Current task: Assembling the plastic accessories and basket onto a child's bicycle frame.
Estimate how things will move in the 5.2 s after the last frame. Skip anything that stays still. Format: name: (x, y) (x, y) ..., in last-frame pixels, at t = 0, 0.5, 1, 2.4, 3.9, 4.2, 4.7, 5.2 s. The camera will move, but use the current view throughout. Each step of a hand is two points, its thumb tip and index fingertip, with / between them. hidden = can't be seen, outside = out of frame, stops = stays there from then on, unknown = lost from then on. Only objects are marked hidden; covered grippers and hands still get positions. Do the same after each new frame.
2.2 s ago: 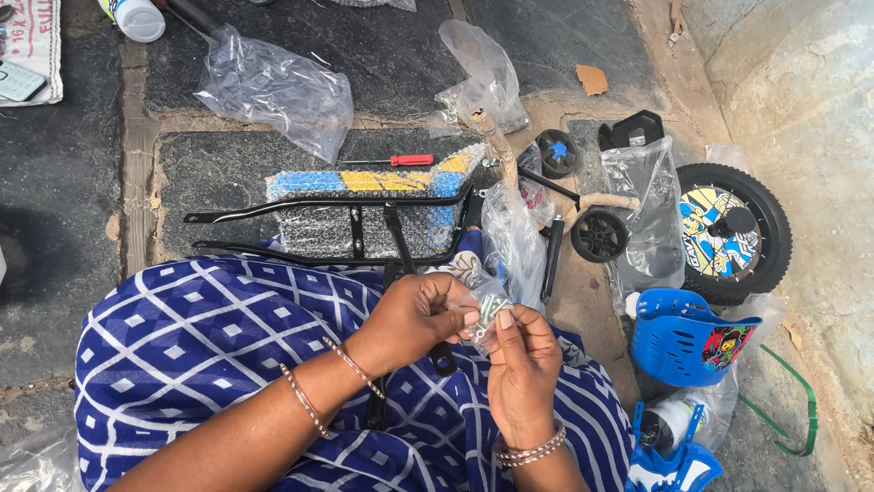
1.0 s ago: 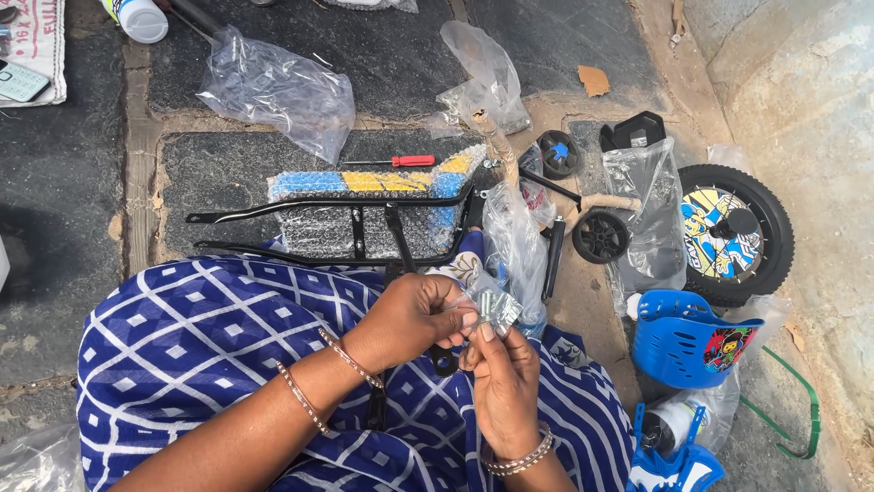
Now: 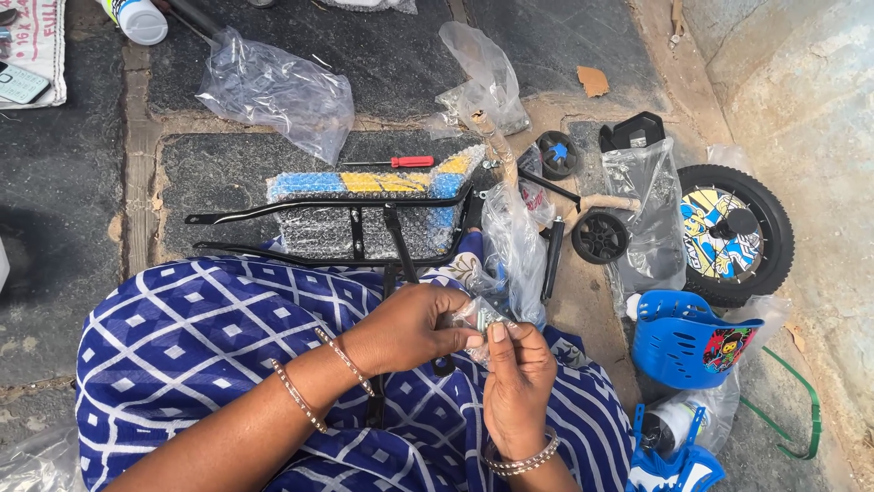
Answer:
small clear plastic screw bag: (483, 323) (482, 322) (484, 335) (480, 348) (490, 310) (483, 306) hidden hidden
bunch of small silver screws: (488, 318) (489, 318) (481, 344) hidden (488, 343) (496, 332) (568, 313) (579, 334)
left hand: (479, 343)/(474, 330) (480, 333)/(475, 320) (477, 313)/(480, 325) (475, 327)/(482, 315) (493, 302)/(507, 283) (489, 284)/(497, 278) unknown
right hand: (502, 331)/(501, 330) (500, 332)/(497, 323) (501, 324)/(520, 306) (480, 355)/(486, 348) (509, 313)/(489, 292) (536, 312)/(497, 290) (609, 305)/(575, 287) (565, 341)/(558, 332)

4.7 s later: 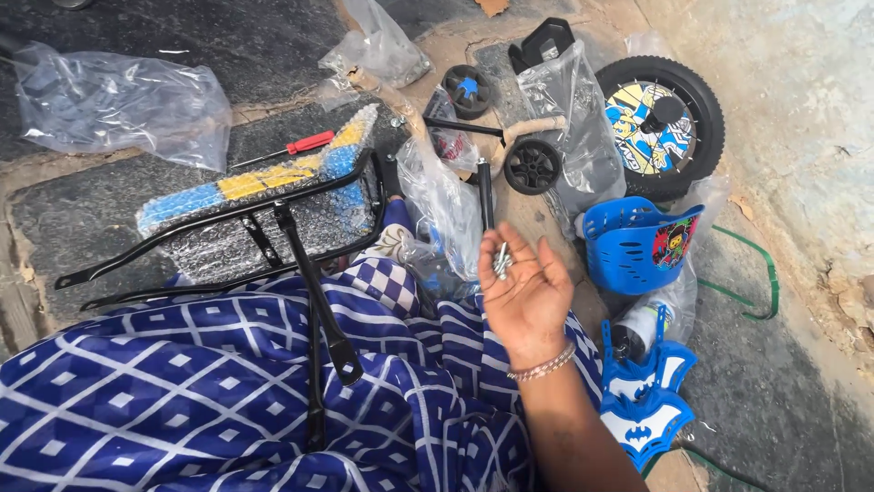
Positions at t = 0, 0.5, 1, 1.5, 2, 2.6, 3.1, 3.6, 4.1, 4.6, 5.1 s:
bunch of small silver screws: (501, 260) (534, 272) (552, 278) hidden hidden (550, 265) stops
black metal carrier rack with bubble-wrapped seat: (262, 225) (262, 225) (262, 225) (262, 225) (241, 226) (86, 187) outside outside (55, 177) (287, 221) (243, 205)
red-handled pliers: hidden hidden hidden hidden hidden (343, 239) (330, 208) (106, 2) stops
red-handled screwdriver: (291, 148) (291, 148) (291, 148) (291, 148) (291, 148) (291, 148) (291, 148) (204, 95) (220, 95) (235, 94) (235, 94)
right hand: (544, 239)/(505, 230) (534, 278)/(526, 271) (548, 261)/(547, 259) (542, 270)/(538, 263) (501, 239)/(500, 225) (348, 277)/(364, 263) (360, 221)/(362, 216) (246, 107)/(256, 85) (478, 288)/(465, 274) (584, 320)/(576, 306) (606, 363)/(630, 357)

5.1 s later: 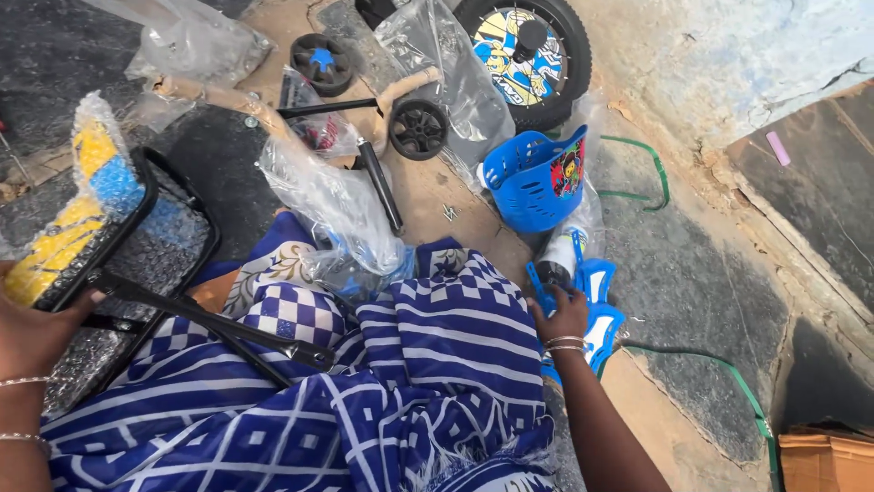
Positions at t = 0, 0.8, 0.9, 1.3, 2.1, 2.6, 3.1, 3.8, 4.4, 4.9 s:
black metal carrier rack with bubble-wrapped seat: (85, 273) (80, 281) (72, 336) stops
blue bat-shaped plastic backrest: (557, 358) (594, 235) (523, 265) outside outside outside outside (13, 267) outside outside
left hand: (98, 297)/(19, 283) (126, 310)/(65, 304) (279, 388)/(201, 306) (272, 482)/(152, 381) outside (24, 355)/(11, 351) (38, 332)/(21, 336) outside outside outside
right hand: (536, 300)/(555, 287) (707, 230)/(704, 223) (627, 251)/(633, 225) (104, 462)/(59, 397) (156, 238)/(146, 214) (114, 164)/(109, 152) (101, 156)/(100, 144) (145, 197)/(135, 177) (479, 222)/(476, 221) (456, 246)/(464, 242)

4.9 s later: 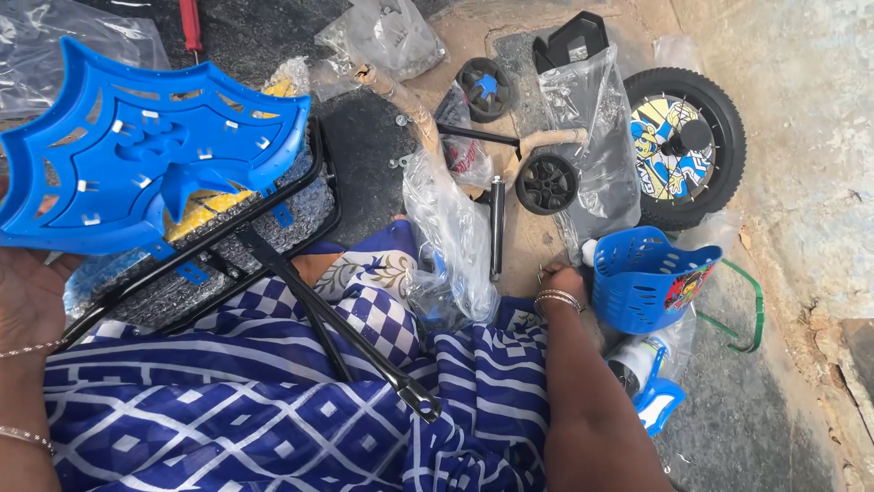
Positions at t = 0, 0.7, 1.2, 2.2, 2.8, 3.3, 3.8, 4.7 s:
blue bat-shaped plastic backrest: (153, 150) (181, 151) (152, 177) (189, 170) (228, 159) (216, 152) (189, 150) (238, 141)
single silver bolt: hidden (329, 312) hidden hidden hidden (212, 236) (193, 239) (230, 235)
left hand: (3, 221)/(42, 196) (324, 328)/(327, 296) (74, 229)/(69, 229) (231, 235)/(195, 205) (237, 241)/(229, 209) (196, 229)/(182, 204) (171, 227)/(161, 201) (213, 226)/(184, 195)
right hand: (543, 273)/(551, 272) (355, 300)/(354, 252) (135, 196)/(87, 134) (145, 175)/(127, 181) (148, 167)/(129, 171) (467, 165)/(455, 121) (560, 278)/(566, 275) (585, 261)/(566, 271)

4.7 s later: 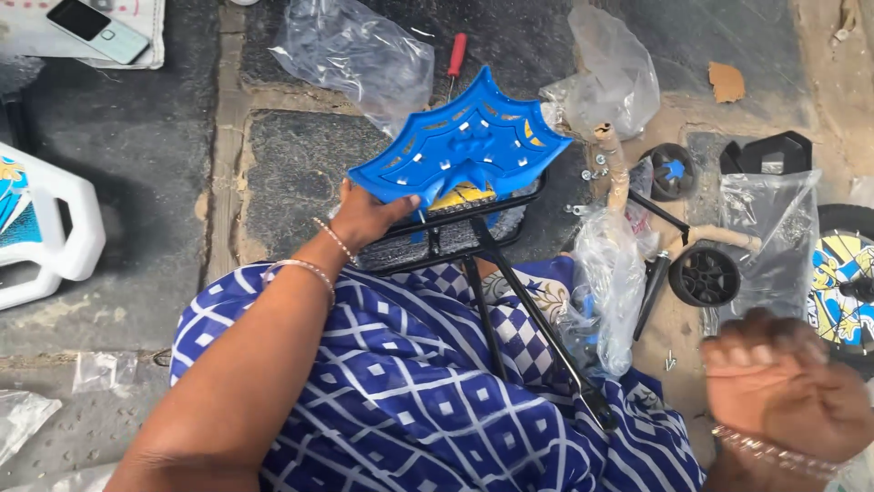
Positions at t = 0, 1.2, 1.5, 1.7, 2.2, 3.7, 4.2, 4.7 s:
blue bat-shaped plastic backrest: (467, 145) (475, 145) (483, 163) (474, 142) (468, 148) stops
left hand: (416, 203)/(401, 172) (425, 201)/(420, 188) (429, 216)/(427, 199) (422, 201)/(415, 188) (419, 204)/(412, 182) (419, 210)/(415, 191) stops
right hand: (783, 359)/(757, 360) (412, 246)/(427, 250) (420, 235)/(440, 239) (411, 243)/(433, 244) (416, 254)/(433, 250) (417, 252)/(416, 238) stops

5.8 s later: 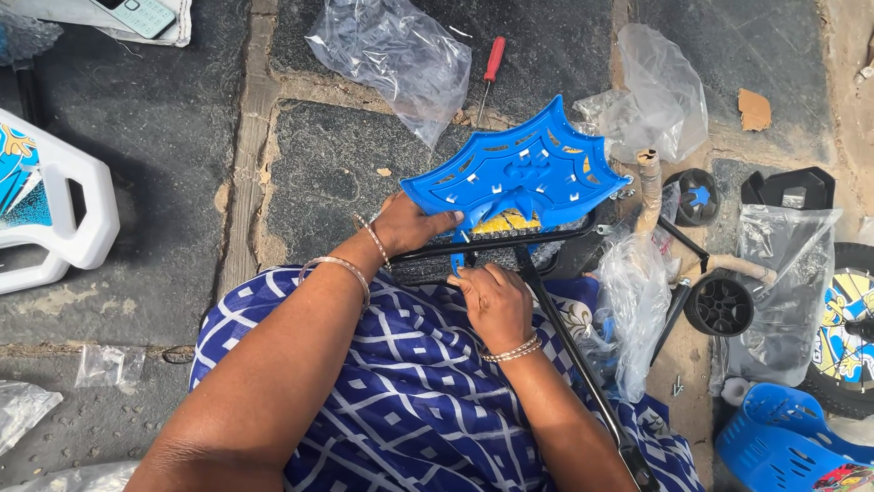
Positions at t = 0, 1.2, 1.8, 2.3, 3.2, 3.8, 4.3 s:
left hand: (462, 221)/(457, 199) (453, 230)/(453, 195) (452, 240)/(456, 206) (464, 248)/(462, 201) (465, 239)/(463, 212) stops
right hand: (460, 277)/(465, 271) (456, 241)/(471, 239) (459, 228)/(474, 229) (459, 227)/(493, 239) (484, 254)/(479, 251) (468, 255)/(474, 238) (465, 250)/(471, 241)

